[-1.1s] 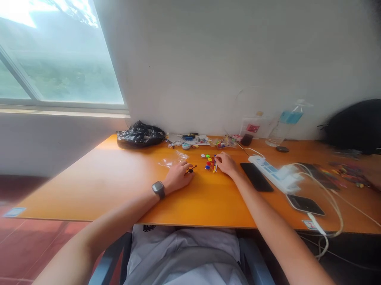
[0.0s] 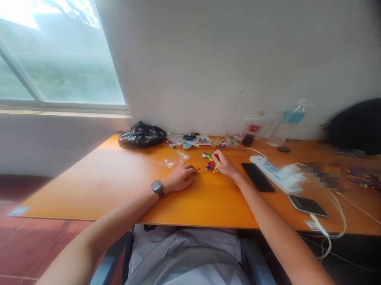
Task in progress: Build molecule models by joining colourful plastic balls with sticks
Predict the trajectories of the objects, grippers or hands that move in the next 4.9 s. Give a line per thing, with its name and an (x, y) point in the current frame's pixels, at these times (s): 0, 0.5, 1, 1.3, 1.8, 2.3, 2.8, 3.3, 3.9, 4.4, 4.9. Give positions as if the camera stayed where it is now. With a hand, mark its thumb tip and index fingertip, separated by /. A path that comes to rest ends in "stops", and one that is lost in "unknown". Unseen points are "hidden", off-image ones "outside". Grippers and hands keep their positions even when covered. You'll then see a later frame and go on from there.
blue ball with stick: (208, 168) (207, 168) (207, 167) (207, 168) (208, 168) (202, 177) (195, 175) stops
white plastic stick: (216, 169) (216, 169) (216, 169) (216, 169) (216, 169) (216, 169) (216, 169) (221, 168) (217, 155) (207, 154) (210, 156)
green plastic stick: hidden hidden hidden hidden hidden hidden (220, 168) (220, 168) (231, 175) (238, 173) (238, 173)
right hand: (211, 157)/(213, 159) (206, 166)/(208, 165) (205, 166)/(210, 166) (206, 166)/(209, 168) (208, 163)/(208, 163) (205, 173)/(203, 169) (213, 154)/(213, 157) (219, 164)/(219, 163) (216, 157)/(216, 156) (213, 156)/(211, 156) (213, 158)/(211, 157)

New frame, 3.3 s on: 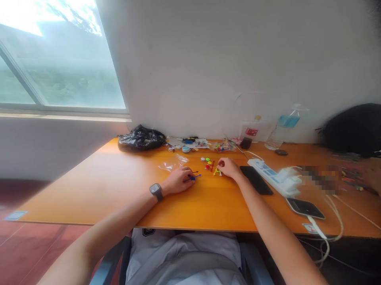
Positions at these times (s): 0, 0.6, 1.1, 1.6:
white plastic stick: (220, 171) (215, 158) (206, 157) (208, 159)
green plastic stick: (218, 172) (230, 178) (236, 176) (236, 176)
right hand: (218, 167)/(218, 166) (215, 160)/(215, 159) (211, 159)/(210, 159) (211, 161)/(209, 161)

